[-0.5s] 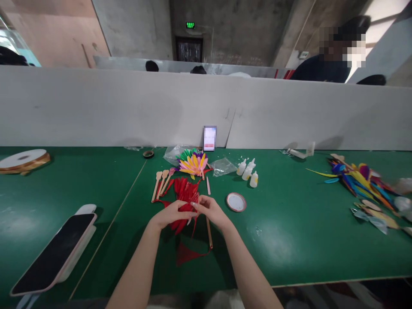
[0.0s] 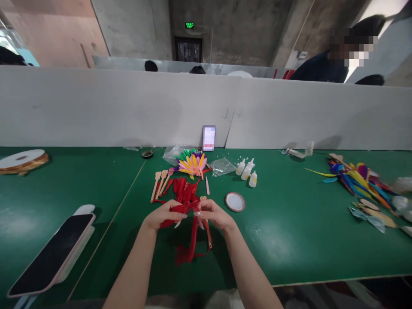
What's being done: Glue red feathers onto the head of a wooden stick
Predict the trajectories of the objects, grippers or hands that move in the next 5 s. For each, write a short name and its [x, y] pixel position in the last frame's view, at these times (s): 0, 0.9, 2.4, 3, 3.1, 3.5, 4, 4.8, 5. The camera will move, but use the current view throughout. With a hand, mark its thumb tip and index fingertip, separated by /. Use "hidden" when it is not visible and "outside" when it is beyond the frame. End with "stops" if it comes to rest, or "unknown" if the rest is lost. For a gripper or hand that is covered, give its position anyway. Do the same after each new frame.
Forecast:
small bunch of red feathers: [174, 216] [146, 202] [176, 200] [177, 195] [174, 196] [174, 196] [174, 196] hidden hidden
pair of long red feathers: [195, 232] [234, 227] [215, 209] [218, 213] [219, 213] [209, 231] [209, 232] [205, 307] outside
left hand: [186, 217]/[179, 222] [163, 196]/[158, 204] [179, 184]/[177, 185] [192, 190]/[186, 177] [191, 187]/[185, 175] [199, 214]/[197, 198] [168, 217]/[167, 207] outside/[211, 284] [193, 308]/[191, 297]
right hand: [196, 215]/[198, 218] [226, 216]/[230, 218] [205, 191]/[205, 201] [204, 198]/[206, 208] [204, 198]/[206, 208] [197, 206]/[200, 217] [194, 211]/[199, 224] outside outside

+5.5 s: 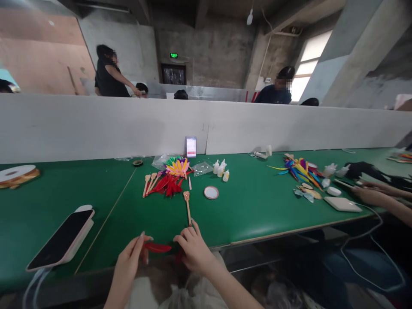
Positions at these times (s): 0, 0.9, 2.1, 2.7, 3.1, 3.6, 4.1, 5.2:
pair of long red feathers: [158, 248] [187, 257] [189, 249] [199, 275] [195, 278] [183, 276] [187, 258] [189, 255]
left hand: [147, 236]/[152, 241] [176, 258]/[184, 244] [179, 241]/[189, 232] [177, 257]/[188, 245] [174, 259]/[181, 260] [155, 232]/[162, 238] [163, 219]/[163, 222] [181, 230]/[176, 252]
right hand: [179, 259]/[174, 243] [186, 261]/[188, 281] [186, 252]/[186, 275] [188, 251]/[185, 270] [185, 259]/[178, 280] [172, 270]/[170, 282] [182, 232]/[181, 245] [185, 245]/[181, 260]

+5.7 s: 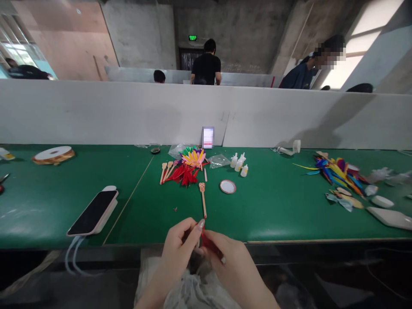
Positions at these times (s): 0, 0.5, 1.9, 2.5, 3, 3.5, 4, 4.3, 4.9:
pair of long red feathers: [210, 245] [219, 274] [211, 270] [200, 270] [203, 270] [212, 275] [221, 281] [206, 237] [197, 224]
left hand: [202, 223]/[193, 243] [204, 238]/[191, 263] [196, 223]/[191, 243] [189, 230]/[192, 238] [194, 233]/[185, 252] unknown
right hand: [205, 250]/[197, 242] [204, 264]/[203, 270] [202, 249]/[197, 257] [197, 259]/[192, 256] [192, 246]/[197, 259] outside/[218, 308] [209, 266]/[216, 275] [204, 214]/[200, 230] [191, 207]/[189, 220]

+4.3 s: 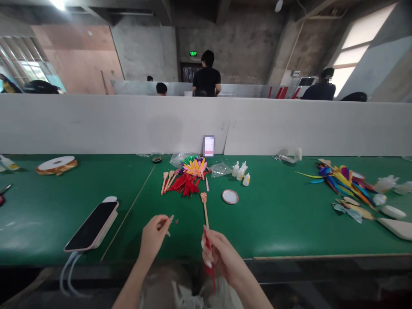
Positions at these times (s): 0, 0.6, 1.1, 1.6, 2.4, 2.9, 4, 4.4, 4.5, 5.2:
pair of long red feathers: [209, 253] [200, 238] [202, 245] [203, 240] [201, 236] [201, 234] [201, 243] [208, 256] [208, 258] [213, 269]
left hand: [170, 218]/[169, 223] [188, 218]/[193, 214] [194, 220]/[192, 229] [192, 231]/[197, 225] [194, 231]/[200, 227] [193, 231]/[200, 227] [188, 245]/[198, 239] [197, 243]/[200, 246] [198, 249]/[200, 252] [196, 252]/[195, 257]
right hand: [206, 228]/[203, 245] [194, 219]/[191, 234] [198, 224]/[191, 240] [197, 232]/[195, 247] [196, 234]/[193, 248] [197, 233]/[193, 248] [196, 242]/[196, 257] [202, 243]/[203, 262] [204, 244]/[205, 265] [202, 251]/[206, 271]

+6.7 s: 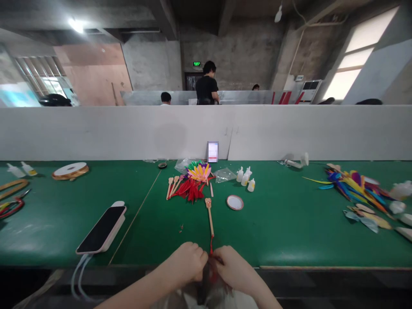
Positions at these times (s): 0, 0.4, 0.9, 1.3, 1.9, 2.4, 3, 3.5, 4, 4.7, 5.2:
pair of long red feathers: [216, 261] [216, 261] [215, 244] [215, 231] [210, 240] [212, 246] [214, 273] [226, 288] [228, 297] [231, 286] [218, 263]
left hand: [201, 265]/[199, 264] [197, 263]/[197, 267] [197, 242]/[205, 240] [175, 220]/[180, 218] [201, 236]/[200, 244] [201, 245]/[200, 254] [198, 278]/[204, 280] [195, 283]/[199, 289] [200, 292]/[203, 295] [200, 278]/[204, 278] [200, 257]/[200, 257]
right hand: [213, 260]/[212, 278] [212, 260]/[215, 278] [209, 246]/[214, 262] [215, 237]/[211, 248] [217, 250]/[208, 241] [226, 256]/[212, 243] [212, 265]/[216, 285] [209, 268]/[214, 280] [212, 281]/[217, 281] [209, 267]/[216, 277] [200, 253]/[212, 258]

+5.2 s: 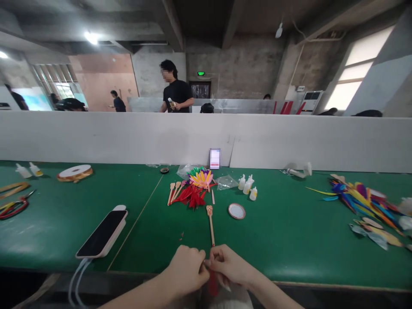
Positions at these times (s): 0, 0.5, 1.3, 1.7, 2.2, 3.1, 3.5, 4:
pair of long red feathers: [219, 274] [219, 264] [218, 251] [211, 245] [212, 250] [216, 266] [222, 246] [213, 254]
left hand: [201, 266]/[201, 267] [202, 254]/[200, 256] [207, 242]/[205, 244] [203, 229]/[197, 246] [204, 236]/[193, 257] [191, 251]/[180, 270] [176, 231]/[169, 247] [202, 242]/[196, 249]
right hand: [202, 261]/[213, 268] [204, 250]/[212, 259] [209, 237]/[208, 248] [200, 250]/[203, 244] [205, 251]/[202, 261] [216, 270]/[224, 295] [221, 246]/[217, 263] [202, 252]/[198, 262]

